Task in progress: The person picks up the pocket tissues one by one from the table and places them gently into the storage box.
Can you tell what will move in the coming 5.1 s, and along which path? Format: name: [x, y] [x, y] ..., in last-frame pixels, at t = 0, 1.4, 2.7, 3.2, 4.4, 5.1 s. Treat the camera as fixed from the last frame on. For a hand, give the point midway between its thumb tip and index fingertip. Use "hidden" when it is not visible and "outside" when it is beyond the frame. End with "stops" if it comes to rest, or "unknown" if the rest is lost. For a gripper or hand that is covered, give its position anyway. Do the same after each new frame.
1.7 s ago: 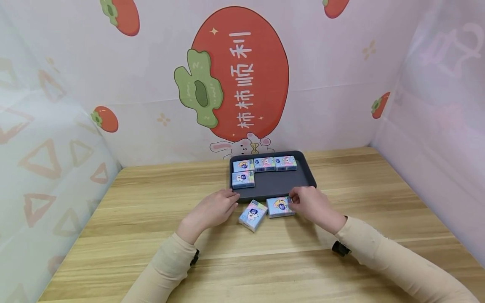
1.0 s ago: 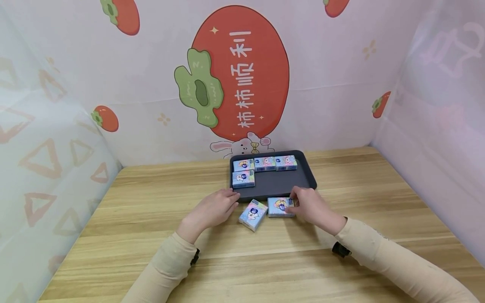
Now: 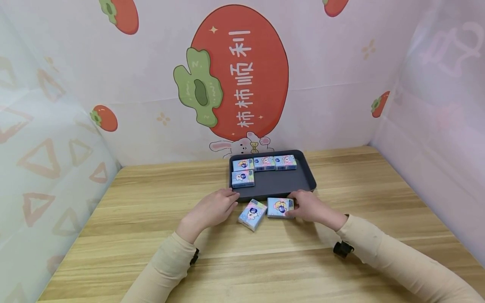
blue pocket tissue pack: [281, 208] [282, 210] [282, 205] [282, 200] [279, 187] [276, 180]
right hand: [284, 208] [285, 209] [286, 201] [286, 194] [284, 181] [279, 173]

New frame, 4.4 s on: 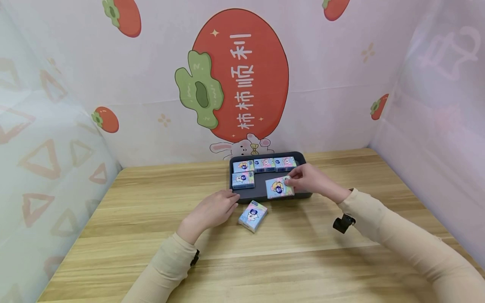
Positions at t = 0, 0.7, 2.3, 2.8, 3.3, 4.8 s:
blue pocket tissue pack: [280, 188] [276, 181] [269, 175] stops
right hand: [284, 182] [279, 175] [272, 168] stops

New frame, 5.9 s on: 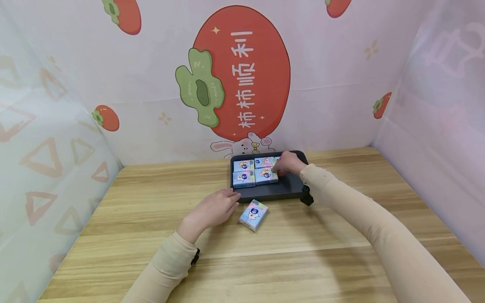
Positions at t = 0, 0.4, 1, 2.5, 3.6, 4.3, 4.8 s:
right hand: [271, 171] [272, 170] [272, 170] [274, 170] [271, 182] [265, 193] [261, 201]

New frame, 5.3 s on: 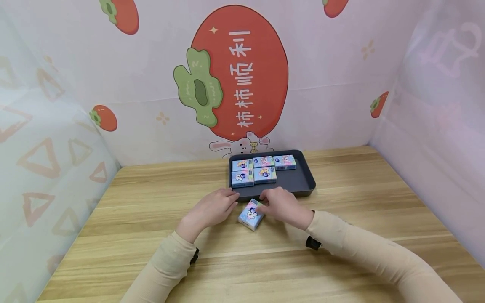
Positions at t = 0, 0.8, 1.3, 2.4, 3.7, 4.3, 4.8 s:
blue pocket tissue pack: [252, 214] [252, 214] [253, 215] [255, 217] [259, 218] [263, 212] [269, 201]
right hand: [255, 207] [252, 211] [253, 211] [255, 214] [261, 211] [267, 206] [273, 196]

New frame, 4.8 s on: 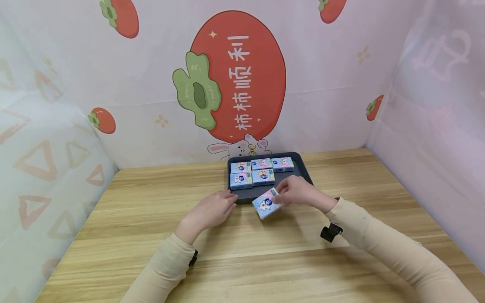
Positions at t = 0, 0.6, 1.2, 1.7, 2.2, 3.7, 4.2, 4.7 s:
blue pocket tissue pack: [268, 203] [273, 187] [277, 180] [279, 176] [282, 176] stops
right hand: [272, 198] [278, 183] [282, 177] [284, 173] [286, 173] stops

